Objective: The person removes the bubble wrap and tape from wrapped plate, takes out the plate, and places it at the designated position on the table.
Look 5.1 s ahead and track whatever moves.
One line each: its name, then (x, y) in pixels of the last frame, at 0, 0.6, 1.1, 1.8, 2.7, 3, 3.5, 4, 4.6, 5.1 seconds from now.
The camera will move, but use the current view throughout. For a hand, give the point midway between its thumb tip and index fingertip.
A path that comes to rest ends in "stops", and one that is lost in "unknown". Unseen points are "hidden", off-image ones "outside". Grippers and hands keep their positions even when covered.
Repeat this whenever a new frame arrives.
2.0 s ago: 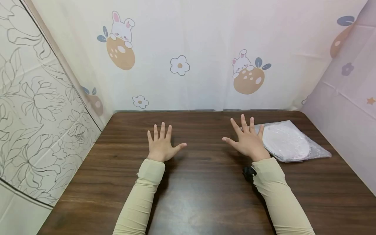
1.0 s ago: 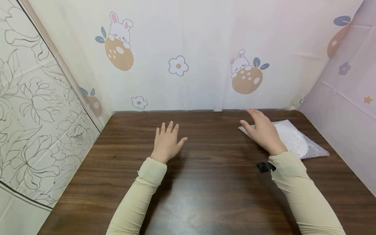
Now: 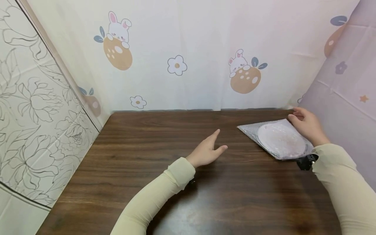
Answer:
white patterned plate: (281, 140) (281, 140) (281, 139) (278, 139) (268, 142) (265, 142) (259, 142) (250, 142) (238, 142) (229, 143)
clear bubble wrap: (278, 139) (278, 139) (277, 137) (274, 138) (265, 140) (262, 140) (257, 141) (248, 141) (237, 141) (228, 141)
left hand: (229, 138) (249, 146) (255, 143) (254, 143) (250, 142) unknown
right hand: (299, 110) (304, 122) (304, 127) (299, 130) (287, 130) (284, 130) (278, 131) (267, 131) (254, 131) (246, 132)

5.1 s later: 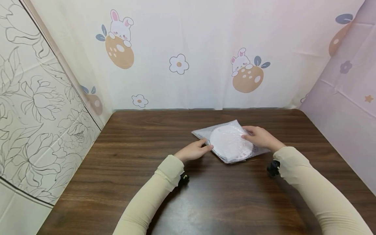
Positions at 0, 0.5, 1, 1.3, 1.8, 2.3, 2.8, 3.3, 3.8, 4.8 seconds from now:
white patterned plate: (231, 142) (222, 142) (216, 143) (213, 143) (212, 144) stops
clear bubble wrap: (230, 141) (222, 141) (215, 141) (212, 142) (211, 142) (211, 142) (211, 142) (209, 143) (209, 143) (206, 140)
left hand: (216, 142) (207, 143) (201, 143) (198, 144) (195, 143) (202, 141) unknown
right hand: (248, 132) (240, 132) (233, 132) (230, 133) (231, 132) (233, 133) (231, 135) (229, 136) (229, 136) (229, 141)

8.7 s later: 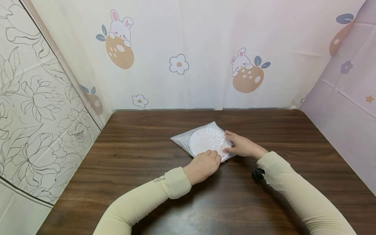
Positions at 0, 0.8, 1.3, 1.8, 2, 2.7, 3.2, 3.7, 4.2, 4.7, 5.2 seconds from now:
left hand: (220, 161) (221, 161) (221, 160) (221, 159) (221, 159) (219, 151) (217, 145) (212, 134) (206, 128) (204, 128) (202, 129)

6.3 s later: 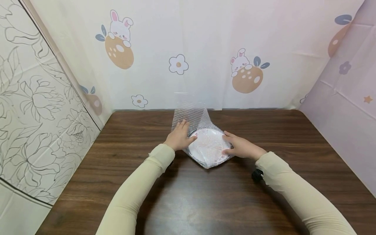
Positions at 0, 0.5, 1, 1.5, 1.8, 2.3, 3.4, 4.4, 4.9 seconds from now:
left hand: (198, 130) (195, 132) (193, 134) (193, 129) (198, 135) (201, 144) (201, 148) unknown

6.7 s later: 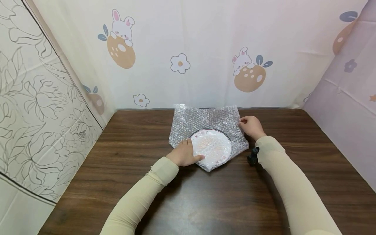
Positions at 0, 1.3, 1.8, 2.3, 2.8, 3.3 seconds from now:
right hand: (246, 122) (231, 131) (229, 131) (230, 131) (230, 126) (224, 132)

